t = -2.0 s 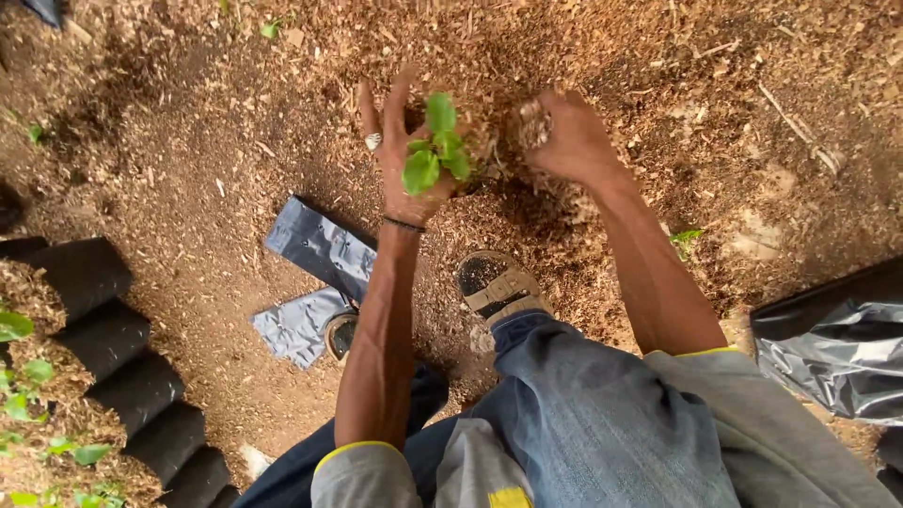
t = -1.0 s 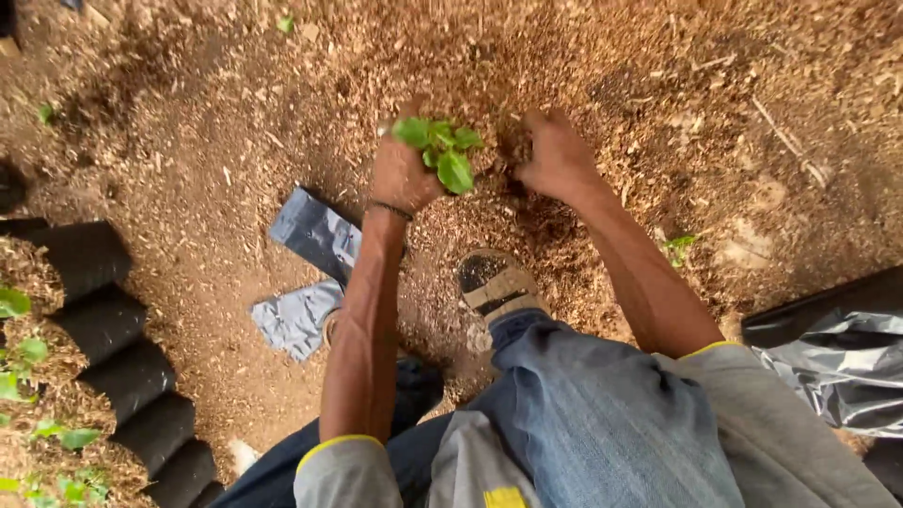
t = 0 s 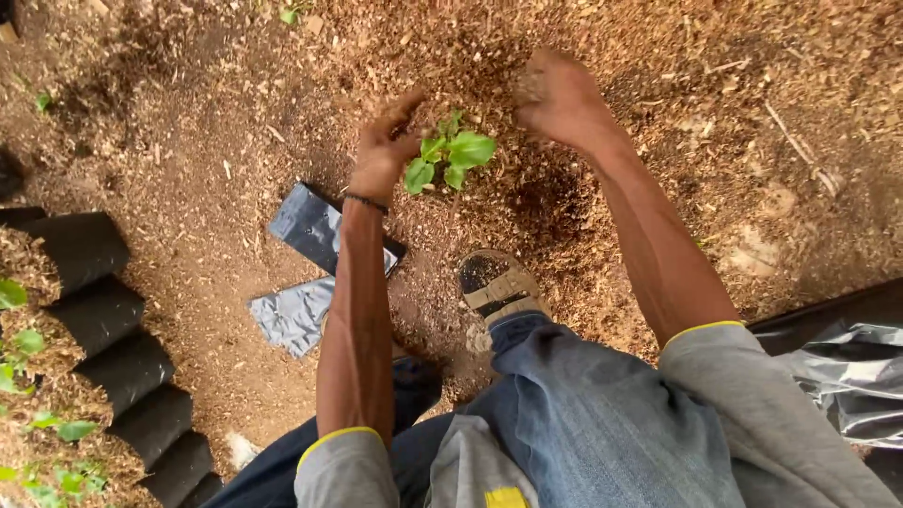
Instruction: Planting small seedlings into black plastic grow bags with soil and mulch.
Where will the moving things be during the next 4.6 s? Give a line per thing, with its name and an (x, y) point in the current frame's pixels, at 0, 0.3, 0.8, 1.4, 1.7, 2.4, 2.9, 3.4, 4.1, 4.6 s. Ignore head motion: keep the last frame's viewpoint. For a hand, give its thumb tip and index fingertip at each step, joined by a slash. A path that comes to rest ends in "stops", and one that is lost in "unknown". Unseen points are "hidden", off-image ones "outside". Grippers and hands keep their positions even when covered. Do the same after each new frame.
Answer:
large black grow bag with seedling: (449, 158) (455, 157) (461, 146) (457, 156) (452, 142) (464, 164) (456, 158) (461, 156) (462, 151) (479, 145)
left hand: (415, 130)/(409, 84) (423, 130)/(421, 126) (424, 155)/(417, 127) (435, 152)/(427, 159) (430, 119)/(410, 140) (421, 161)/(397, 130) (444, 143)/(425, 111) (428, 149)/(418, 152) (429, 138)/(415, 151) (493, 151)/(484, 108)
right hand: (524, 117)/(522, 78) (486, 128)/(476, 123) (523, 199)/(520, 196) (491, 194)/(485, 186) (526, 179)/(507, 145) (497, 54)/(460, 35) (462, 77)/(461, 68) (512, 97)/(482, 52) (526, 90)/(518, 63) (547, 189)/(564, 153)

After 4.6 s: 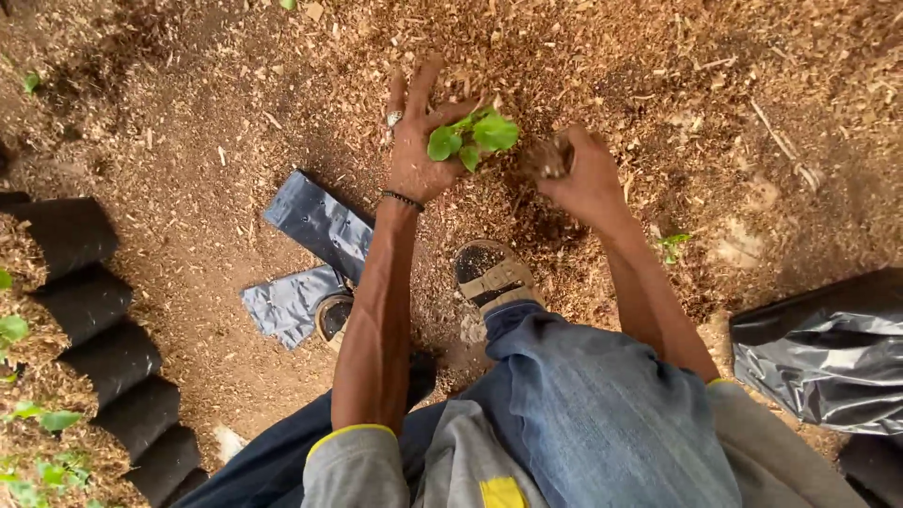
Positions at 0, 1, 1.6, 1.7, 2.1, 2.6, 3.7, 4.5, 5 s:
large black grow bag with seedling: (468, 141) (461, 146) (461, 142) (461, 147) (441, 132) (459, 132) (448, 132) (312, 130) outside
left hand: (483, 148)/(474, 104) (473, 159)/(447, 133) (459, 142)/(439, 102) (464, 152)/(455, 102) (472, 158)/(419, 135) (480, 163)/(433, 78) (424, 110)/(415, 80) (257, 162)/(257, 103) outside
right hand: (536, 186)/(553, 151) (470, 95)/(446, 89) (519, 151)/(502, 101) (507, 194)/(511, 129) (498, 145)/(502, 117) (552, 223)/(564, 178) (517, 112)/(486, 114) (400, 135)/(357, 93) (446, 165)/(433, 165)

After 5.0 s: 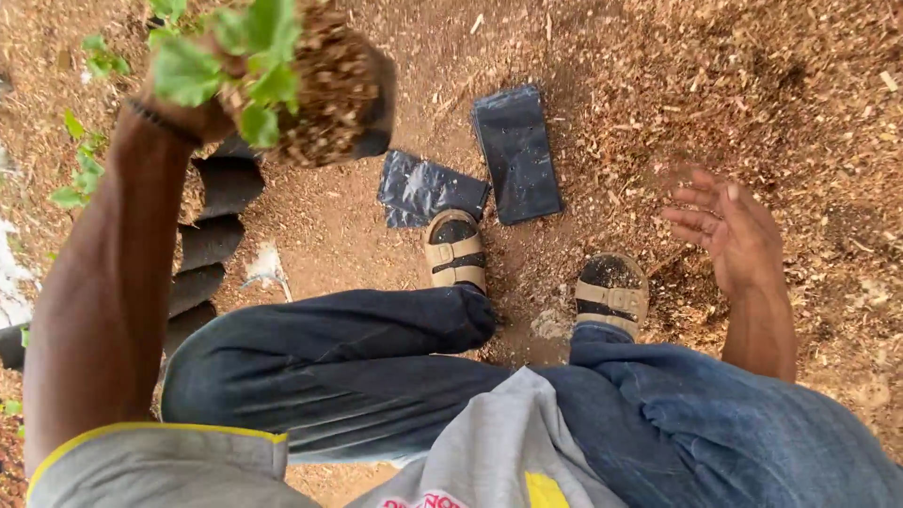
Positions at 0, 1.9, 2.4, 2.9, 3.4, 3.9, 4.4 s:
large black grow bag with seedling: (308, 92) outside hidden hidden hidden hidden hidden
left hand: (230, 70)/(228, 36) outside (88, 325)/(80, 311) (373, 74)/(363, 43) (503, 169)/(493, 150) (535, 208)/(528, 192) (738, 180)/(738, 179)
right hand: (730, 182)/(697, 177) (418, 219)/(420, 213) (458, 143)/(456, 102) (702, 163)/(718, 138) (780, 241)/(828, 217) unknown

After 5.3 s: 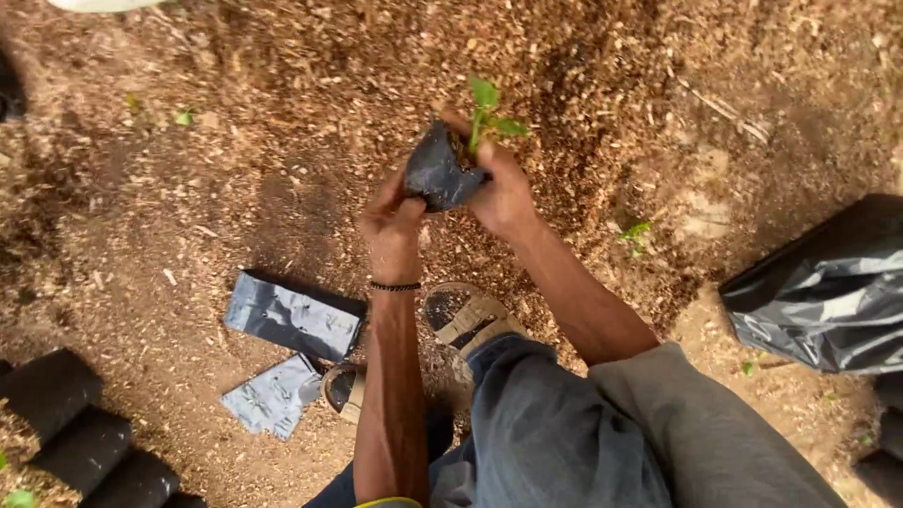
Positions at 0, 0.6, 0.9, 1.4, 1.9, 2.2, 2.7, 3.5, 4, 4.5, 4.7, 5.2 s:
small seedling with root ball: (466, 144) (652, 173) (629, 176) stops
round-leaved seedling with root ball: hidden hidden hidden hidden (479, 121) (492, 132) (507, 156) (656, 146) (675, 118) stops
leafy seedling with root ball: hidden hidden hidden hidden hidden hidden hidden hidden hidden hidden (478, 111) (449, 132)
small black plastic seedling bag: (442, 169) (484, 175) (398, 206) (402, 245) (481, 248) (465, 259) (470, 248) (421, 251) (405, 274) (441, 264) (453, 274) (448, 264)
small black plastic seedling bag: hidden hidden hidden hidden (455, 148) (471, 151) (476, 165) (428, 188) (403, 236) (449, 230) (475, 240) (458, 228)
small black plastic seedling bag: hidden hidden hidden hidden hidden hidden hidden hidden hidden hidden (468, 136) (441, 151)
left hand: (419, 207)/(409, 167) (470, 205)/(458, 196) (389, 221)/(393, 222) (388, 217)/(380, 217) (457, 177)/(437, 136) (460, 189)/(422, 146) (448, 194)/(436, 176) (395, 211)/(386, 211) (374, 241)/(363, 246) (420, 203)/(406, 178) (439, 186)/(439, 149) (451, 196)/(393, 146)
right hand: (462, 169)/(447, 121) (646, 168)/(614, 162) (653, 126)/(665, 123) (567, 12)/outside (480, 177)/(495, 122) (460, 174)/(486, 133) (510, 146)/(492, 123) (658, 147)/(654, 129) unknown

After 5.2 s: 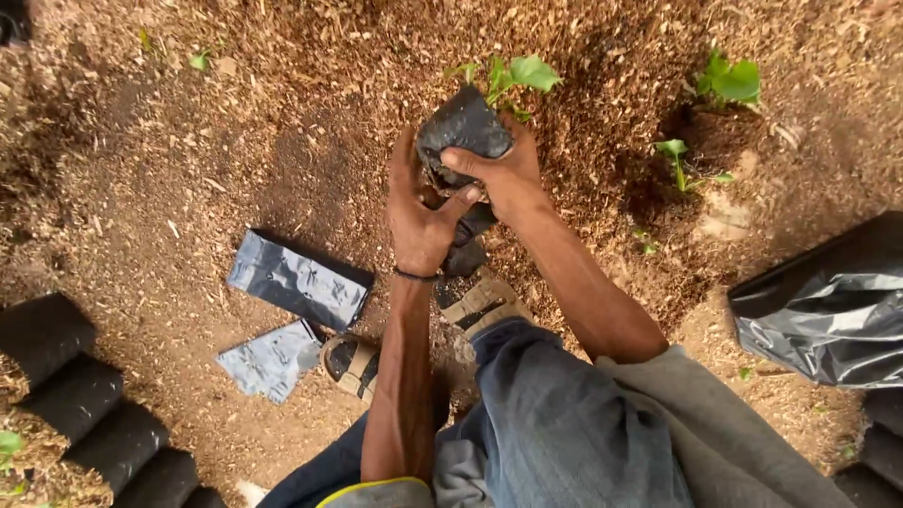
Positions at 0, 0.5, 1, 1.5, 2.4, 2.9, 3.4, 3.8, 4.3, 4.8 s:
leafy seedling with root ball: (477, 120) (501, 138) (509, 141) (594, 120) (797, 110) stops
long-leaved seedling with root ball: hidden hidden hidden hidden hidden hidden outside (452, 91) (467, 102) (515, 114)
small black plastic seedling bag: (464, 257) (465, 250) (469, 254) (444, 257) (409, 262) (406, 277) (451, 250) (456, 237) (443, 242) (470, 242)
small black plastic seedling bag: (461, 138) (476, 155) (493, 164) (525, 168) (395, 216) (396, 237) (452, 206) (457, 198) (448, 203) hidden
small black plastic seedling bag: hidden hidden hidden hidden hidden hidden outside (436, 115) (448, 122) (485, 137)
left hand: (470, 186)/(413, 131) (448, 205)/(439, 146) (460, 209)/(460, 153) (491, 227)/(477, 169) (379, 222)/(365, 236) (368, 239)/(365, 234) (412, 164)/(408, 131) (436, 155)/(408, 116) (448, 171)/(405, 120) (455, 183)/(428, 118)
right hand: (447, 161)/(467, 116) (508, 160)/(484, 121) (529, 116)/(476, 111) (644, 134)/(563, 90) outside unknown

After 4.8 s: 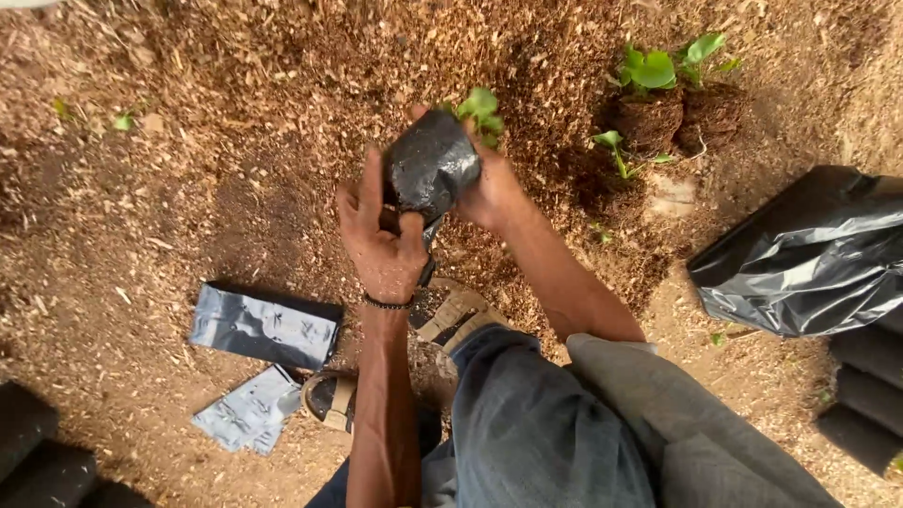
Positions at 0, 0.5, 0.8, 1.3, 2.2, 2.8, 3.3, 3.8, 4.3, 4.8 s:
long-leaved seedling with root ball: (451, 141) (548, 129) (680, 131) (657, 160) stops
small black plastic seedling bag: (426, 268) hidden hidden hidden hidden (152, 221) hidden hidden hidden hidden
small black plastic seedling bag: (432, 164) (456, 189) (372, 200) (420, 200) hidden hidden hidden hidden hidden hidden
left hand: (405, 212)/(365, 157) (425, 235)/(372, 175) (333, 231)/(322, 199) (380, 224)/(381, 196) (350, 199)/(377, 192) (63, 229)/(106, 200) outside (117, 277)/(116, 278) (328, 345)/(308, 329) (327, 347)/(313, 352)
right hand: (470, 118)/(443, 125) (589, 91)/(538, 95) (735, 83)/(690, 84) (567, 153)/(609, 106) (339, 206)/(327, 154) (415, 192)/(418, 137) (401, 207)/(397, 169) (423, 272)/(385, 252) (275, 172)/(244, 137) (310, 69)/(269, 31)

